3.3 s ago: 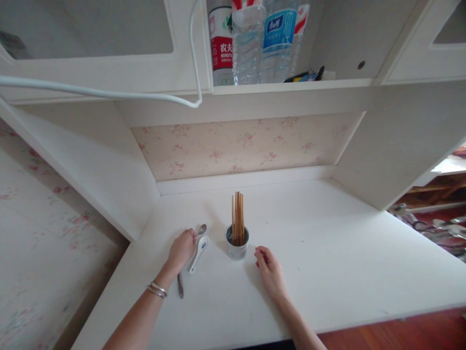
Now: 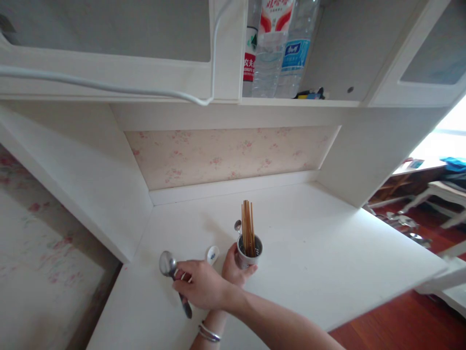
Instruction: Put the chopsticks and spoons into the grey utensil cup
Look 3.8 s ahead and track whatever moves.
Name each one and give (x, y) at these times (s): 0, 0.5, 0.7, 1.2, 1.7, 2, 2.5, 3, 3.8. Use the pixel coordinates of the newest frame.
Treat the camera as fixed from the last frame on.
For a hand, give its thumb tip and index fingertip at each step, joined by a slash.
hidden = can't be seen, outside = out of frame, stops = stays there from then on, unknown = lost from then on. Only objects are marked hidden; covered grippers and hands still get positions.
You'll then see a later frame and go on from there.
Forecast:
grey utensil cup: (248, 253) (249, 254) (249, 254) (250, 254) (250, 253) (249, 254) (249, 253) (253, 254) (261, 241)
large metal spoon: (176, 282) (266, 223) (262, 233) (254, 234) stops
white ceramic spoon: (211, 256) (211, 256) (211, 256) (211, 256) (215, 253) (211, 258) (232, 220) (249, 244) (261, 233)
left hand: (257, 265)/(244, 242) (258, 265)/(245, 242) (260, 265)/(245, 242) (261, 264)/(247, 241) (217, 252)/(215, 245) (214, 256)/(214, 256) (235, 217)/(231, 216) (252, 238)/(252, 241) (242, 263)/(237, 278)
right hand: (180, 285)/(174, 282) (263, 224)/(262, 226) (259, 234)/(258, 238) (256, 256)/(261, 232) (251, 268)/(256, 239) (251, 268)/(254, 241) (252, 267)/(255, 240) (253, 267)/(255, 240) (260, 251)/(262, 236)

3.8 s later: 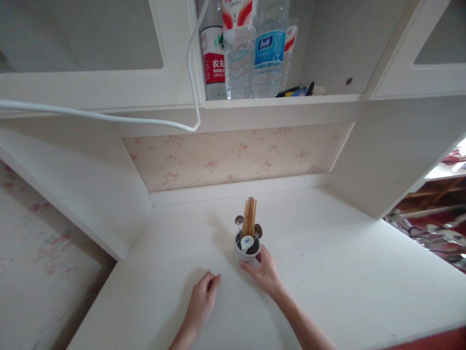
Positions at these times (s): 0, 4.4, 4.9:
grey utensil cup: (248, 251) (296, 223) (296, 223)
left hand: (220, 274)/(215, 289) (223, 288)/(217, 301) (223, 288)/(218, 302)

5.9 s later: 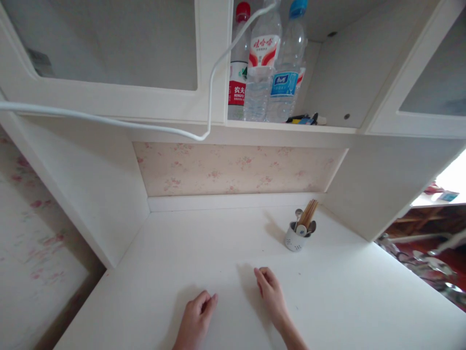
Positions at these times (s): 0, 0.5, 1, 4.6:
grey utensil cup: (296, 238) (288, 245) (280, 253) hidden
small metal spoon: (299, 216) (288, 220) (276, 224) hidden
large metal spoon: (311, 228) (302, 232) (292, 235) hidden
white ceramic spoon: (301, 230) (293, 235) (284, 241) hidden
bunch of wooden chopsticks: (307, 215) (297, 218) (284, 221) (185, 239)
left hand: (218, 295)/(208, 313) (214, 293)/(204, 310) (207, 284)/(204, 298) (192, 215)/(188, 211)

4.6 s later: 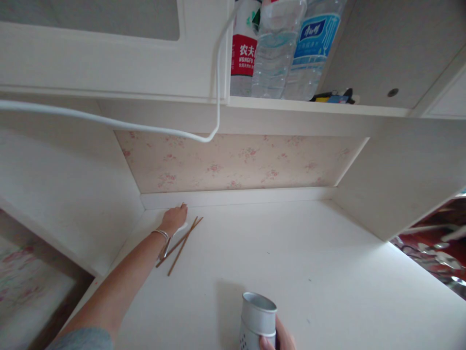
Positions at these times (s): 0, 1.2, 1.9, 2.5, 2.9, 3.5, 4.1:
bunch of wooden chopsticks: (181, 242) (178, 245) (157, 246) (156, 248) (158, 248) (159, 244) (163, 244)
left hand: (188, 214)/(185, 209) (199, 231)/(203, 224) (180, 243)/(180, 238) (170, 254)/(168, 254) (163, 249)/(164, 243) (152, 244)/(153, 236) (159, 233)/(157, 230)

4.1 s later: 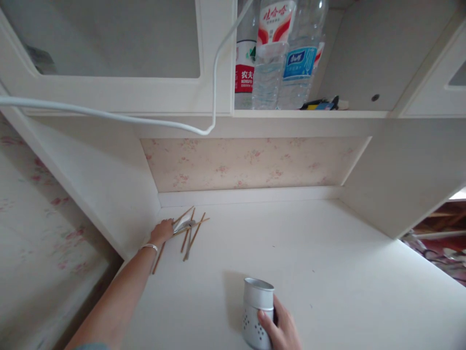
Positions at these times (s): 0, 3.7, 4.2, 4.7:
grey utensil cup: (258, 313) (221, 216) stops
right hand: (259, 311)/(257, 307) (242, 276)/(240, 279) stops

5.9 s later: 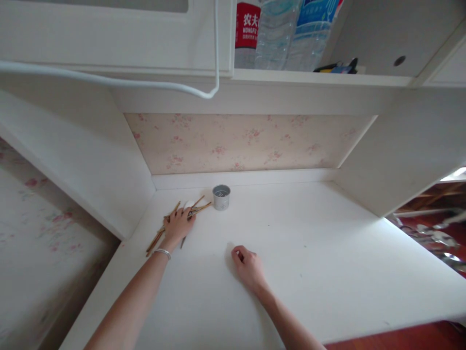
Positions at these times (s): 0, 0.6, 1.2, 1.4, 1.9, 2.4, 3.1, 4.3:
grey utensil cup: (221, 197) (221, 197) (221, 197) (221, 197) (218, 201) (233, 221) (241, 243) (249, 242)
large metal spoon: (185, 235) (191, 252) (186, 263) stops
white ceramic spoon: (187, 205) (190, 235) (194, 231) (194, 231) (194, 231) (194, 231) (194, 231) hidden
bunch of wooden chopsticks: (177, 222) (177, 256) (182, 249) stops
single wooden chopstick: hidden (197, 254) (196, 251) (196, 251) (196, 251) (196, 251) (196, 251) (227, 202)
left hand: (194, 215)/(191, 209) (196, 257)/(195, 239) (190, 249)/(193, 241) (181, 250)/(184, 245) (178, 250)/(182, 249) (178, 250)/(182, 249) (192, 256)/(197, 248) (234, 208)/(231, 205)
right hand: (235, 252)/(232, 254) (235, 255)/(232, 256) (231, 245)/(231, 236) (221, 231)/(223, 214) (221, 203)/(225, 200) (245, 224)/(244, 220) (249, 250)/(245, 244) (269, 264)/(265, 257)

